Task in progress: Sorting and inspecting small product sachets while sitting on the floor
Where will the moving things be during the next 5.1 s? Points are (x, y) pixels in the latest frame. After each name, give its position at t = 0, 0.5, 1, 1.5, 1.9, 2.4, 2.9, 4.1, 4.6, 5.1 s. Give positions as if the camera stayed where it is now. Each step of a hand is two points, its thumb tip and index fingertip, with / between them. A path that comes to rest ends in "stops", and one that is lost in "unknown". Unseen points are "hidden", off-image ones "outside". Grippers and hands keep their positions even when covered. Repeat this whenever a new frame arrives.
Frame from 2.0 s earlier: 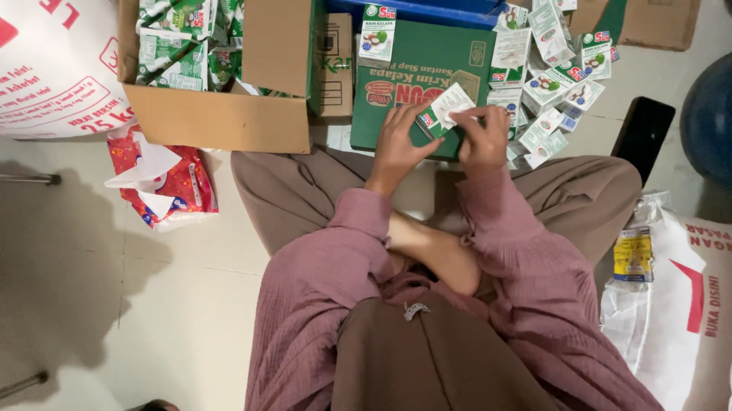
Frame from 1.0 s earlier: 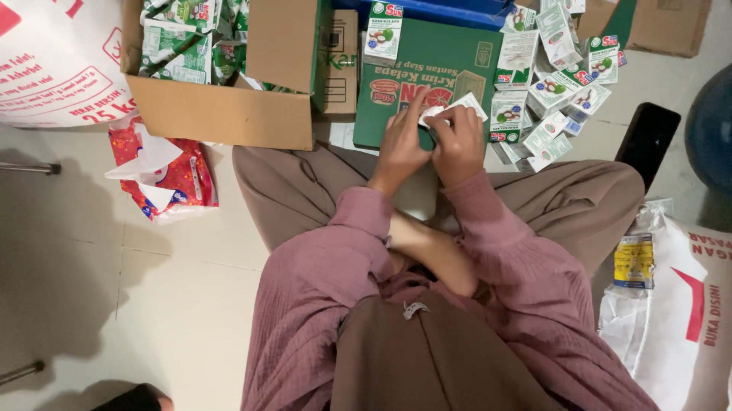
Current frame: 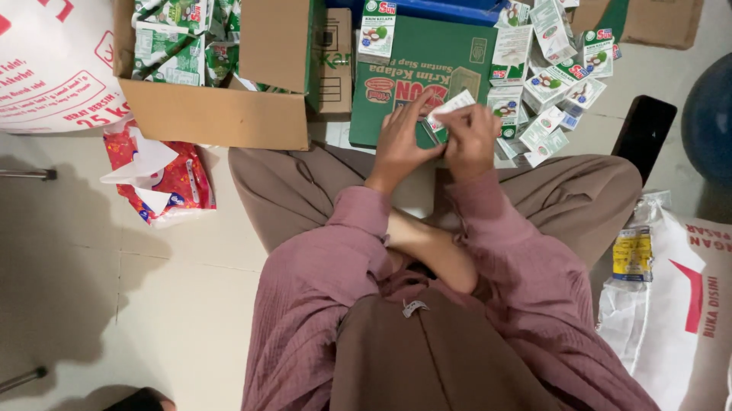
crumpled white tissue: (436, 118) (449, 116) (462, 98) (465, 89) (473, 101) (460, 118) (457, 100) (453, 125) (481, 109) (468, 115)
left hand: (441, 152)/(430, 90) (443, 153)/(439, 106) (443, 152)/(440, 108) (442, 152)/(440, 107) (440, 151)/(443, 107) (441, 152)/(442, 107) (442, 151)/(424, 86) (443, 147)/(441, 103) stops
right hand: (452, 118)/(436, 120) (461, 119)/(446, 120) (469, 101)/(459, 103) (474, 92)/(462, 93) (479, 104)/(468, 104) (468, 119)/(458, 122) (467, 106)/(454, 105) (464, 125)/(449, 127) (488, 115)/(480, 109) (473, 115)/(463, 119)

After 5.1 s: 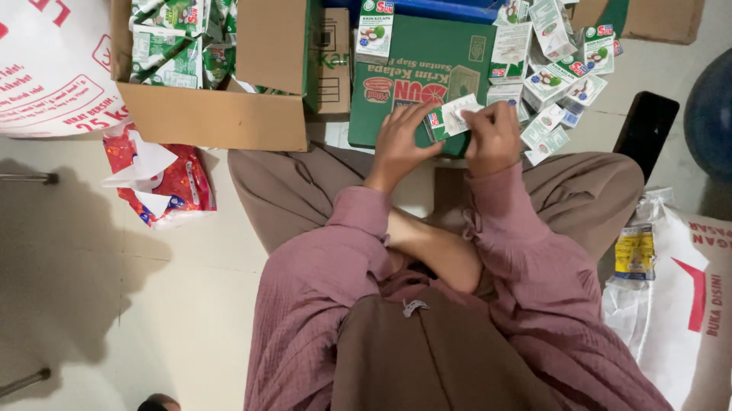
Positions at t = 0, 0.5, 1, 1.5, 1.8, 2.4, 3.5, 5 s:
small green and white coconut cream carton: (453, 118) (453, 114) (455, 115) (435, 112) (433, 113) (433, 109) (428, 108) (418, 121)
crumpled white tissue: (468, 114) (439, 122) (438, 143) (466, 122) (437, 88) (472, 109) (429, 100) (416, 100)
left hand: (441, 146)/(440, 105) (442, 147)/(436, 89) (443, 149)/(426, 82) (445, 133)/(427, 92) (443, 131)/(425, 92) (446, 130)/(424, 93) (434, 134)/(421, 96) (438, 138)/(417, 109)
right hand: (473, 114)/(463, 118) (439, 127)/(437, 127) (448, 142)/(436, 149) (473, 127)/(470, 122) (451, 94)/(437, 94) (479, 111)/(478, 102) (433, 107)/(429, 107) (417, 110)/(415, 109)

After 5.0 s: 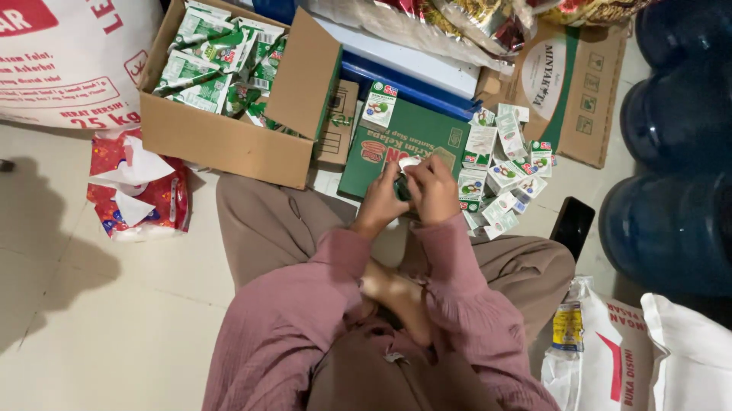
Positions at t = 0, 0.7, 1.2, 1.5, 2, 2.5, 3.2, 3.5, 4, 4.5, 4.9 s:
small green and white coconut cream carton: (404, 183) (407, 183) (419, 181) (415, 192) (417, 189) (407, 188) (416, 183) (417, 186) (413, 187) (403, 185) (405, 192)
crumpled white tissue: (408, 164) (412, 162) (440, 211) (429, 183) (436, 172) (407, 181) (407, 187) (434, 181) (432, 189) (440, 184) (421, 182)
left hand: (419, 201)/(404, 173) (415, 202)/(405, 173) (432, 204)/(414, 159) (427, 202)/(411, 181) (426, 201)/(423, 172) (411, 194)/(421, 175) (419, 199)/(425, 172) (426, 199)/(425, 172) (423, 200)/(423, 173) (398, 168)/(403, 153) (410, 176)/(412, 155)
right hand: (409, 173)/(407, 171) (412, 173)/(408, 170) (445, 213)/(450, 205) (433, 192)/(432, 187) (440, 179)/(433, 176) (414, 183)/(404, 187) (421, 186)/(411, 189) (439, 181)/(438, 172) (427, 185)/(429, 176) (446, 185)/(446, 179) (419, 187)/(422, 184)

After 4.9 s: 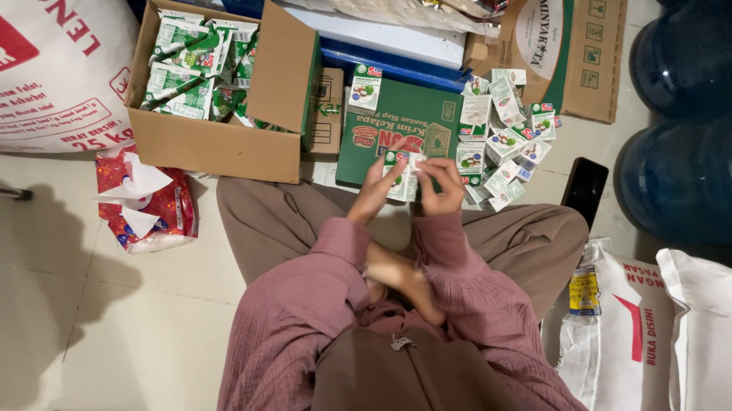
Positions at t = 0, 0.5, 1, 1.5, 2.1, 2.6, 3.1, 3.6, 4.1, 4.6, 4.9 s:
small green and white coconut cream carton: (400, 176) (400, 177) (397, 172) (399, 177) (390, 168) (399, 177) (400, 172) (409, 186) (402, 178) (400, 179) (379, 166)
crumpled white tissue: (416, 163) (415, 168) (416, 167) (415, 166) (405, 179) (414, 165) (417, 160) (429, 161) (415, 163) (418, 167) (388, 190)
left hand: (403, 159)/(404, 137) (404, 162)/(404, 140) (397, 156)/(398, 138) (405, 162)/(405, 141) (391, 153)/(394, 137) (395, 159)/(404, 144) (394, 160)/(395, 142) (417, 179)/(418, 160) (384, 164)/(406, 151) (377, 159)/(404, 154) (351, 149)/(375, 142)
right hand: (415, 169)/(418, 166) (415, 173)/(415, 169) (415, 171)/(415, 165) (419, 171)/(417, 169) (407, 181)/(404, 179) (414, 169)/(414, 167) (416, 165)/(417, 161) (428, 167)/(428, 164) (416, 168)/(414, 164) (420, 172)/(418, 171) (392, 191)/(389, 187)

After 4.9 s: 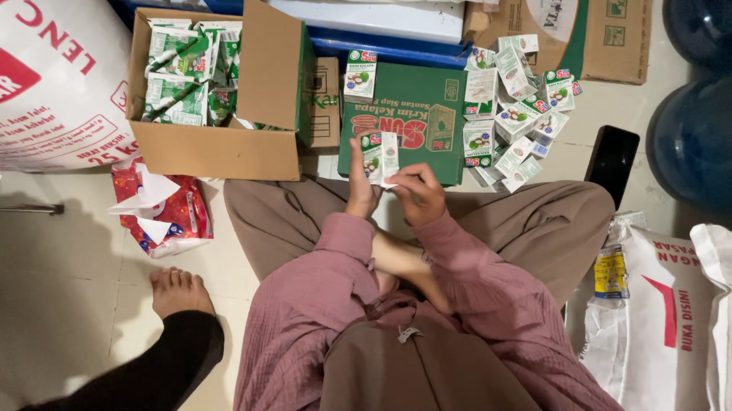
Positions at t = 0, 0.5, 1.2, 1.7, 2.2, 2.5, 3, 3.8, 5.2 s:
small green and white coconut cream carton: (380, 158) (385, 160) (396, 150) (397, 149) (395, 147) (416, 158) (422, 159) (420, 149) (420, 156)
crumpled white tissue: (389, 183) (397, 182) (424, 159) (426, 164) (430, 159) (445, 152) (450, 147) (444, 153) (428, 150)
left hand: (349, 143)/(374, 133) (356, 142)/(381, 134) (389, 148)/(380, 131) (390, 145)/(381, 128) (389, 145)/(373, 131) (417, 163)/(390, 132) (422, 163)/(420, 145) (428, 171)/(411, 131) (424, 178)/(414, 141)
right hand: (392, 183)/(389, 180) (398, 183)/(395, 177) (426, 162)/(424, 160) (429, 162)/(428, 159) (433, 159)/(436, 153) (444, 159)/(447, 153) (451, 154)/(455, 149) (449, 152)/(454, 146) (430, 152)/(426, 147)

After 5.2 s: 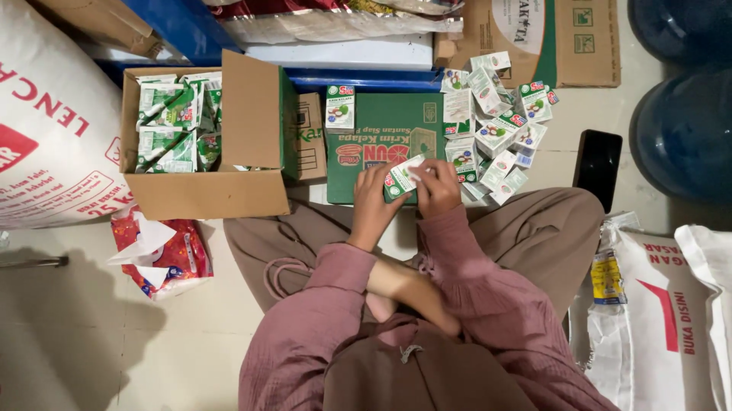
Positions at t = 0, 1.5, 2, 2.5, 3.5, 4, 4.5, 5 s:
small green and white coconut cream carton: (404, 178) (398, 175) (403, 179) (405, 176) (410, 177) (408, 180) (413, 182) (415, 189)
crumpled white tissue: (411, 171) (388, 171) (409, 161) (397, 169) (391, 181) (418, 155) (428, 159) (427, 162)
left hand: (410, 198)/(396, 164) (232, 83)/(125, 41) (411, 205)/(398, 166) (406, 208)/(397, 167) (405, 210)/(387, 149) (408, 205)/(401, 168) (406, 208)/(403, 172) (401, 209)/(408, 176)
right hand: (414, 172)/(409, 169) (400, 182)/(383, 175) (415, 172)/(406, 167) (407, 183)/(397, 177) (404, 187)/(393, 186) (427, 164)/(418, 157) (434, 163)/(431, 154) (435, 165)/(430, 159)

